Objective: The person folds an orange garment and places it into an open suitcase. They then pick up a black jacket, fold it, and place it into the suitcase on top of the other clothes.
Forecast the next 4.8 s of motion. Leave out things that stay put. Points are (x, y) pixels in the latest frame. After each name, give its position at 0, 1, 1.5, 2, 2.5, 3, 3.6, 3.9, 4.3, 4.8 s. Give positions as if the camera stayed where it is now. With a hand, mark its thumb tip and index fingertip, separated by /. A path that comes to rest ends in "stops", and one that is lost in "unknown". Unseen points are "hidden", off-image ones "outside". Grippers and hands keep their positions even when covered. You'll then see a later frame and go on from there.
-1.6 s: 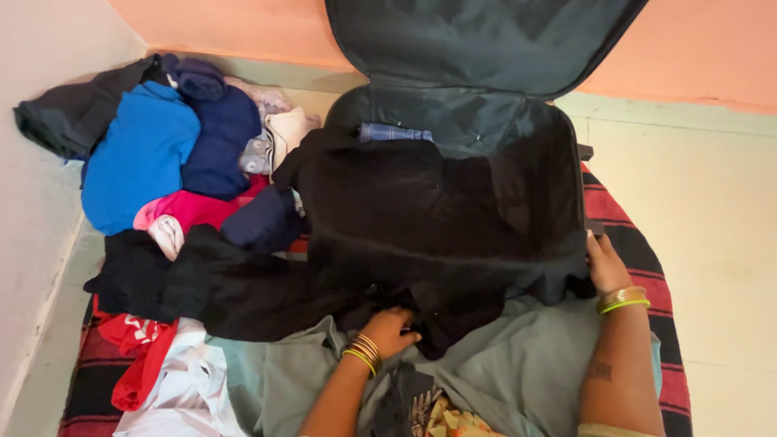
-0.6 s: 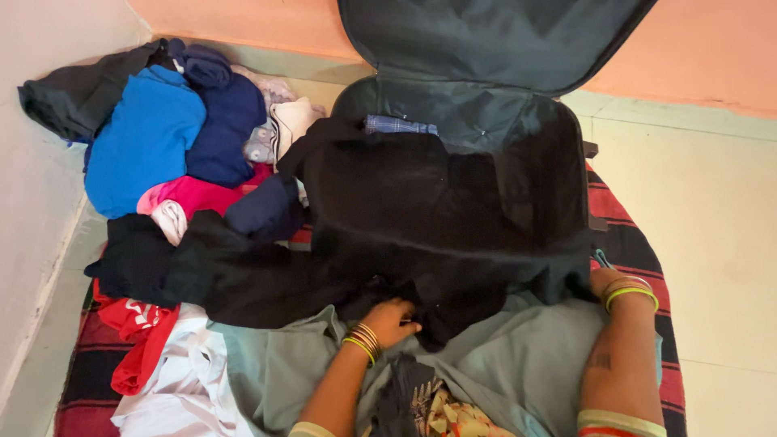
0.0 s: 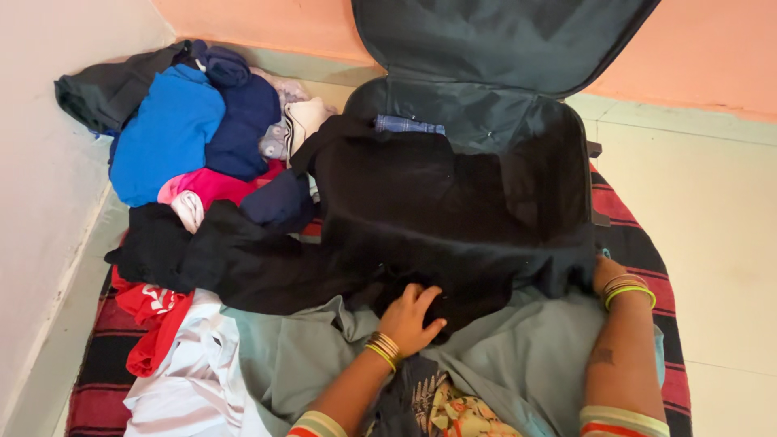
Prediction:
left hand: (443, 322)/(437, 287) (433, 306)/(440, 303) (425, 309)/(433, 307) (411, 290)/(409, 295) (423, 296)/(404, 272) (421, 291)/(413, 274) (472, 325)/(471, 314) (519, 310)/(511, 287) (542, 313)/(526, 321) (560, 348)/(535, 345)
right hand: (596, 270)/(598, 264) (749, 263)/(731, 249) (754, 271)/(748, 260) (742, 272)/(755, 262) outside (501, 257)/(501, 182) (546, 222)/(545, 210) (534, 236)/(534, 222) (545, 231)/(543, 214) (598, 228)/(608, 202)

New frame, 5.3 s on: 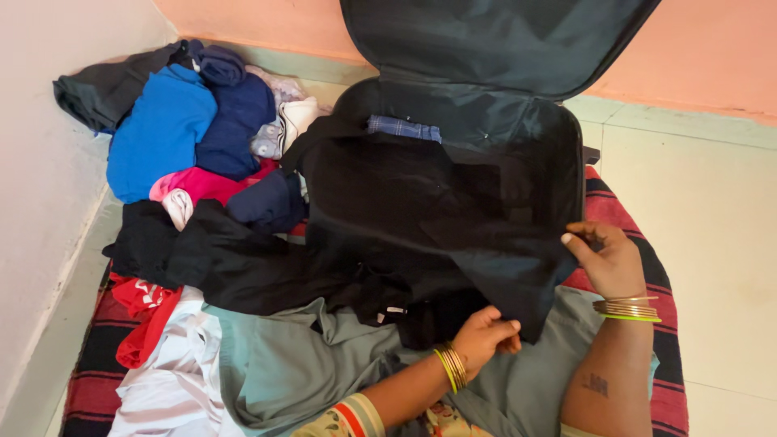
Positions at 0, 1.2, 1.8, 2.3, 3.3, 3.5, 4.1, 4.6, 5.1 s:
left hand: (517, 322)/(516, 327) (262, 248)/(254, 246) (167, 254)/(172, 242) (50, 318)/(74, 291) (269, 287)/(254, 292) (286, 296)/(272, 294) (186, 304)/(190, 292) (227, 296)/(204, 287) (397, 307)/(377, 296)
right hand: (568, 240)/(573, 228) (580, 218)/(585, 220) (578, 220)/(584, 219) (578, 219)/(585, 219) (583, 216)/(589, 222) (585, 214)/(593, 218) (585, 213)/(592, 219) (588, 213)/(598, 218) (587, 231)/(598, 231)

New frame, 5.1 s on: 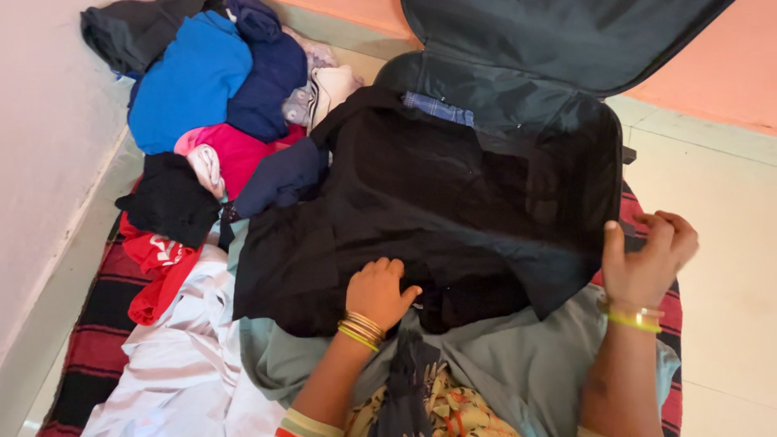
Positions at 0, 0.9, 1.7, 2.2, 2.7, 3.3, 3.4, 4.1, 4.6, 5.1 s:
left hand: (417, 291)/(397, 278) (394, 313)/(390, 301) (416, 295)/(413, 289) (414, 292)/(413, 290) (429, 307)/(415, 288) (412, 298)/(414, 286) (412, 299)/(415, 288) (412, 301)/(415, 299) stops
right hand: (618, 229)/(629, 231) (433, 315)/(424, 306) (430, 302)/(424, 295) (426, 301)/(424, 290) (426, 296)/(423, 283) (428, 296)/(423, 288) (429, 296)/(425, 288) (427, 299)/(430, 289) (427, 300)/(430, 291) (453, 281)/(455, 278)

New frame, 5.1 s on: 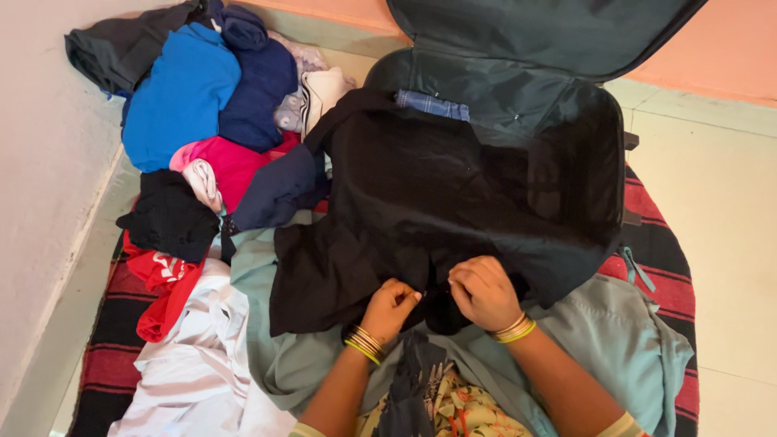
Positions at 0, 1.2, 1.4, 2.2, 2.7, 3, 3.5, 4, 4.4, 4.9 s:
black jacket: (421, 215) (416, 211) (419, 210) (446, 203) (468, 185) (477, 170) (477, 180) (475, 182) (454, 211) (454, 211)
left hand: (418, 296)/(412, 299) (336, 154)/(326, 110) (337, 153)/(326, 97) (308, 92)/(302, 80) (330, 47)/(321, 46) (338, 22)/(333, 20) (350, 44)/(342, 37) (325, 190)/(324, 170) (345, 275)/(351, 267) (458, 325)/(458, 322)
right hand: (454, 280)/(455, 276) (508, 162)/(522, 144) (506, 171)/(535, 154) (592, 111)/(599, 118) (623, 108)/(635, 120) (651, 89)/(660, 97) (630, 103)/(639, 116) (632, 102)/(628, 114) (684, 149)/(670, 155) (594, 276)/(585, 278)

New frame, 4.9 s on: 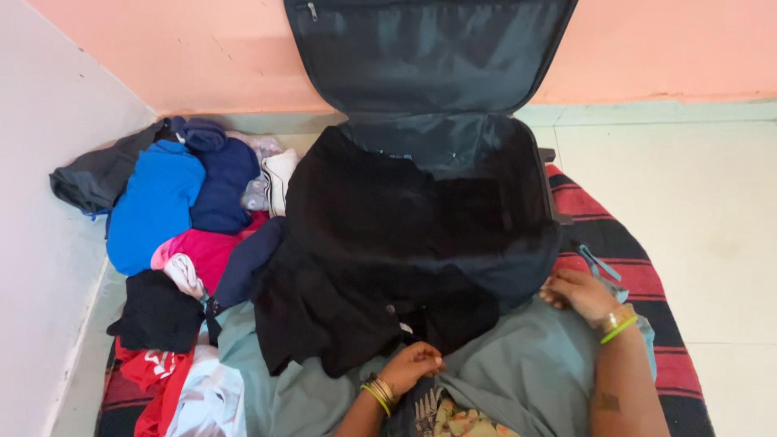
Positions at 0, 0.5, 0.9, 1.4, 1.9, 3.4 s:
left hand: (439, 358)/(441, 355) (442, 363)/(435, 354) (437, 365)/(430, 351) (393, 433)/(388, 414) outside (247, 433)/(218, 400)
right hand: (546, 281)/(542, 285) (518, 312)/(536, 292) (516, 303)/(529, 288) (510, 309)/(509, 291) (511, 314)/(517, 290) (514, 308)/(520, 293)

